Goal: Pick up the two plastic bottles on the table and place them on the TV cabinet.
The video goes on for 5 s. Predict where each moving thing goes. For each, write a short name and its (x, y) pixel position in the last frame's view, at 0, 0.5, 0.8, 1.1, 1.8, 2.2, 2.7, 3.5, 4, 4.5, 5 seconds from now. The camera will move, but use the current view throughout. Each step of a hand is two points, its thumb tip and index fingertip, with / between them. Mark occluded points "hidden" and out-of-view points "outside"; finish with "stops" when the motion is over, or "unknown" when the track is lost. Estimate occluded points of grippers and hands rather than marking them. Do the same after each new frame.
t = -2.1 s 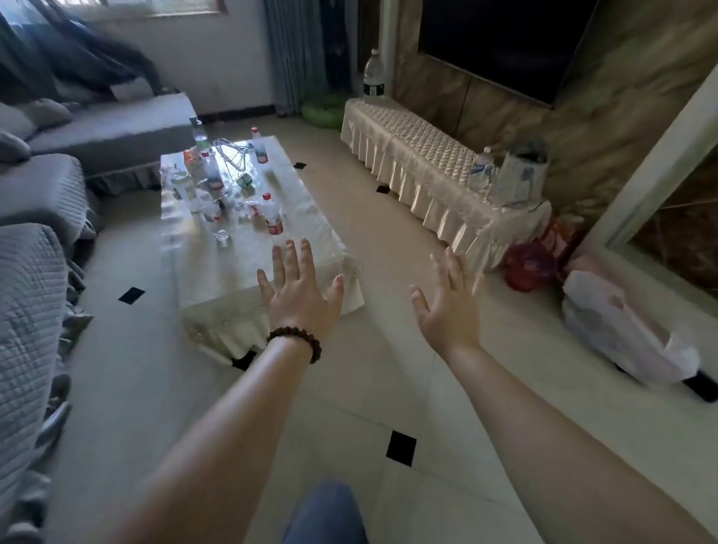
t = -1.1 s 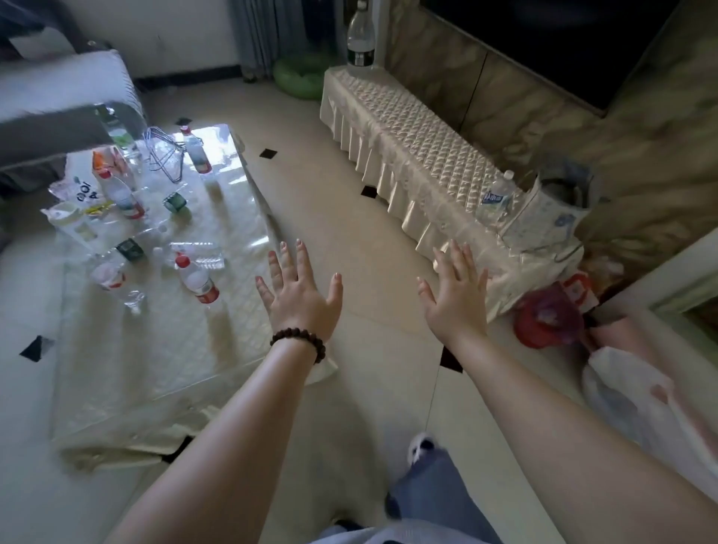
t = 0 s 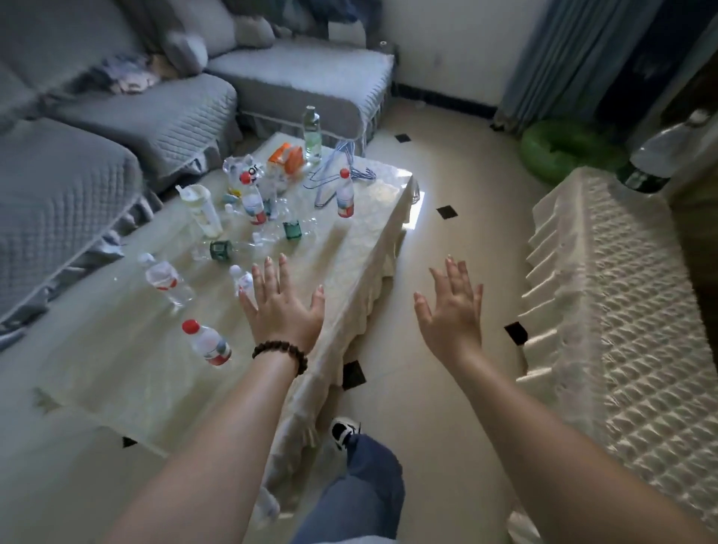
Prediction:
red-capped plastic bottle: (209, 344) (209, 344) (209, 344) (209, 344) (208, 343) (201, 322) (209, 321) (175, 221) (291, 151) (427, 126) (573, 125)
white-capped clear bottle with red and white label: (243, 285) (243, 285) (243, 285) (243, 285) (243, 285) (250, 291) (257, 295) (236, 178) (347, 137) (487, 138) (634, 154)
left hand: (315, 286)/(277, 254) (229, 232)/(179, 218) (188, 260)/(130, 259) (188, 282)/(136, 290) (216, 324)/(182, 349) (212, 307)/(188, 318) (221, 306)/(195, 317) (199, 211)/(161, 214) (312, 150)/(278, 139) (445, 131)/(417, 116) (587, 135)/(566, 116)
right hand: (419, 292)/(432, 265) (301, 202)/(303, 182) (249, 207)/(245, 190) (229, 222)/(219, 210) (237, 277)/(230, 268) (233, 283)/(240, 261) (239, 291)/(246, 275) (219, 172)/(219, 138) (335, 129)/(351, 101) (476, 126)/(504, 104) (627, 139)/(665, 127)

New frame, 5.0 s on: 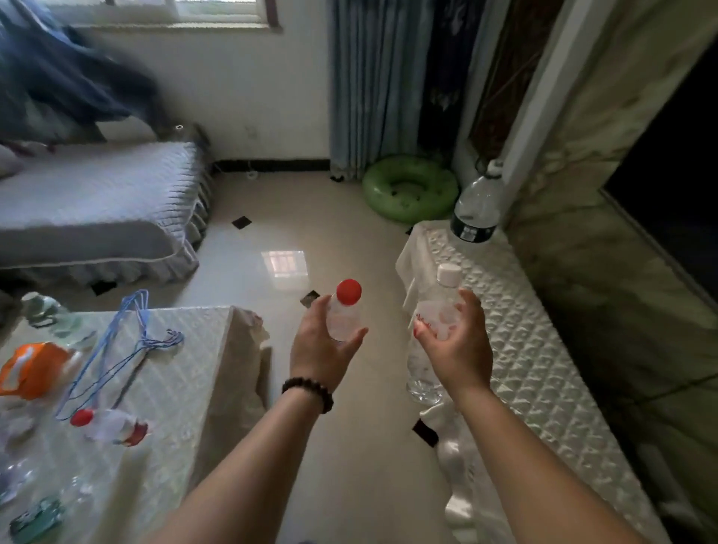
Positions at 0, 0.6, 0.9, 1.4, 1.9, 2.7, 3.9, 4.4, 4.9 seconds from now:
red-capped plastic bottle: (344, 312) (417, 237) (433, 207) (475, 204) (497, 217) (517, 246) (516, 241) (516, 241) hidden
white-capped clear bottle with red and white label: (435, 332) (484, 272) (486, 247) (508, 245) (525, 248) (534, 272) (534, 266) (534, 266) hidden
left hand: (364, 328)/(331, 299) (427, 250)/(412, 225) (440, 219)/(433, 198) (480, 215)/(477, 199) (498, 226)/(500, 214) (516, 254)/(518, 242) (532, 228)/(556, 221) (486, 278)/(524, 287) (363, 337)/(389, 372)
right hand: (417, 321)/(455, 291) (469, 258)/(509, 247) (475, 230)/(515, 224) (503, 229)/(541, 231) (519, 236)/(546, 242) (524, 262)/(549, 270) (534, 255)/(554, 279) (453, 300)/(453, 328) (295, 335)/(270, 354)

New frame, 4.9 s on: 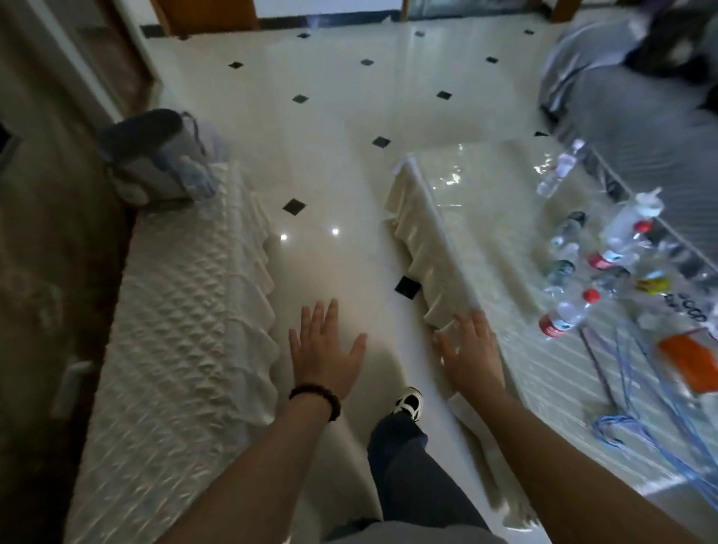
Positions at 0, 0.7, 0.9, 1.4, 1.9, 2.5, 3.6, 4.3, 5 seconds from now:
green-label plastic bottle: (569, 230) (569, 230) (569, 230) (569, 230) (569, 230) (569, 230) (565, 209) (596, 149) (511, 230)
green-label plastic bottle: (560, 271) (560, 271) (560, 271) (560, 271) (560, 271) (560, 271) (576, 233) (604, 178) (451, 259)
left hand: (361, 330)/(330, 296) (520, 193)/(506, 168) (541, 184)/(532, 160) (548, 154)/(554, 139) (560, 170)/(571, 162) (562, 218)/(580, 208) (562, 207)/(577, 200) (598, 145)/(603, 144) (498, 229)/(522, 243)
right hand: (440, 331)/(456, 312) (571, 212)/(585, 212) (594, 207)/(610, 209) (602, 192)/(623, 203) (591, 207)/(606, 221) (559, 253)/(586, 261) (571, 220)/(594, 235) (596, 162)/(624, 181) (468, 243)/(453, 273)

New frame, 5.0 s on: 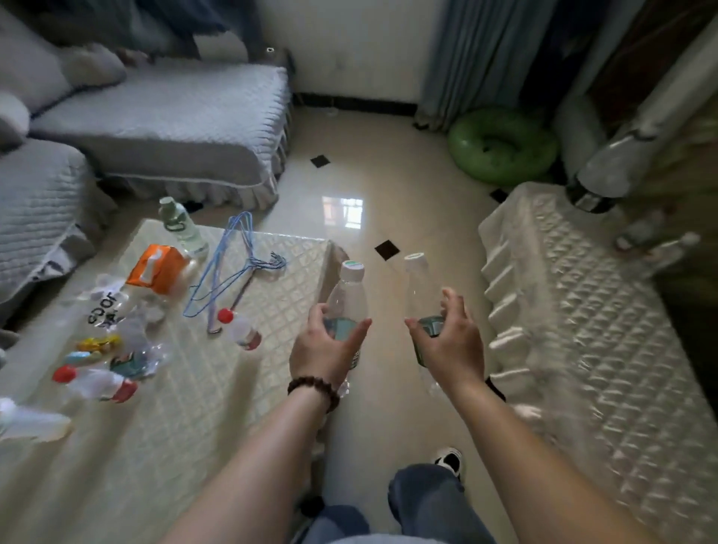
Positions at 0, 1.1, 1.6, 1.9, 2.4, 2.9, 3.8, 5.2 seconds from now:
green-label plastic bottle: (346, 320) (603, 202) (618, 197) (614, 209) (612, 221) stops
green-label plastic bottle: (425, 317) (655, 251) (654, 242) (647, 237) (626, 245) (626, 239) (632, 236) (632, 236)
left hand: (369, 317)/(336, 309) (629, 206)/(589, 199) (632, 205)/(609, 194) (627, 216)/(609, 202) (620, 229)/(611, 213) (626, 221)/(611, 202) (610, 161)/(591, 141) (279, 430)/(219, 454)
right hand: (407, 317)/(443, 287) (655, 229)/(692, 232) (654, 220)/(688, 226) (644, 222)/(671, 224) (620, 234)/(645, 236) (620, 231)/(651, 233) (652, 171)/(658, 169) (318, 350)/(298, 319)

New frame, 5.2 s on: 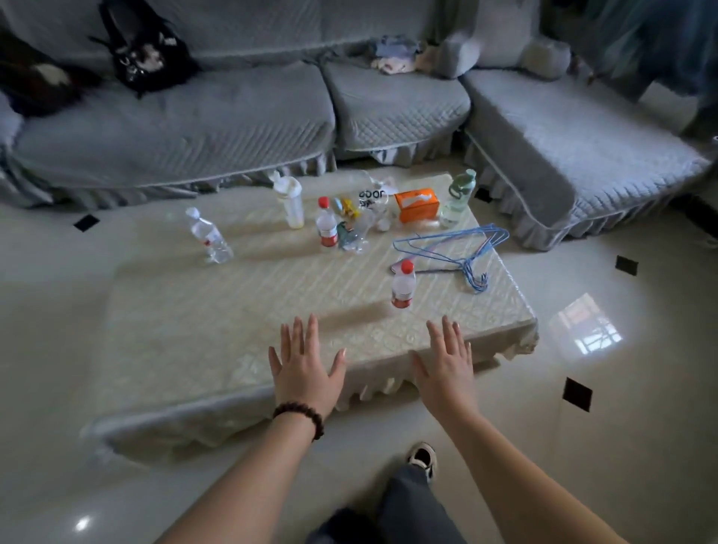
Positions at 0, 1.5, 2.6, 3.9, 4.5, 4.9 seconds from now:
red-capped plastic bottle: (326, 223) (326, 223) (306, 203) (622, 503) outside outside
red-capped plastic bottle: (404, 286) (383, 240) (374, 212) outside outside outside
left hand: (340, 347)/(309, 312) (327, 224)/(306, 209) (313, 202)/(306, 185) outside/(666, 497) outside outside
right hand: (414, 348)/(431, 318) (380, 248)/(392, 241) (372, 213)/(387, 205) outside outside outside

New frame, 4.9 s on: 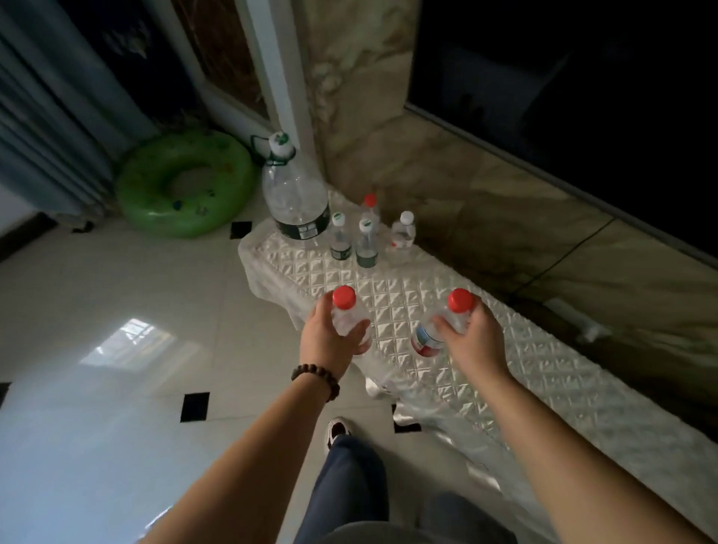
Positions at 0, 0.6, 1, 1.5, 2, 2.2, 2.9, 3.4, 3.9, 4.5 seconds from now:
red-capped plastic bottle: (350, 319) (388, 270) (395, 266) (393, 265) (392, 268) (392, 268) (392, 268) hidden hidden hidden
red-capped plastic bottle: (441, 324) (453, 293) (434, 262) (421, 258) (421, 261) (421, 261) (421, 261) hidden hidden hidden
left hand: (367, 321)/(344, 295) (402, 276)/(388, 254) (408, 268)/(392, 251) (409, 270)/(385, 247) (399, 255)/(371, 229) (379, 257)/(346, 233) (208, 447)/(141, 468) outside unknown
right hand: (430, 317)/(450, 303) (446, 284)/(465, 276) (427, 255)/(442, 248) (410, 257)/(428, 242) (433, 239)/(446, 222) (422, 242)/(429, 223) (249, 377)/(234, 339) outside outside unknown

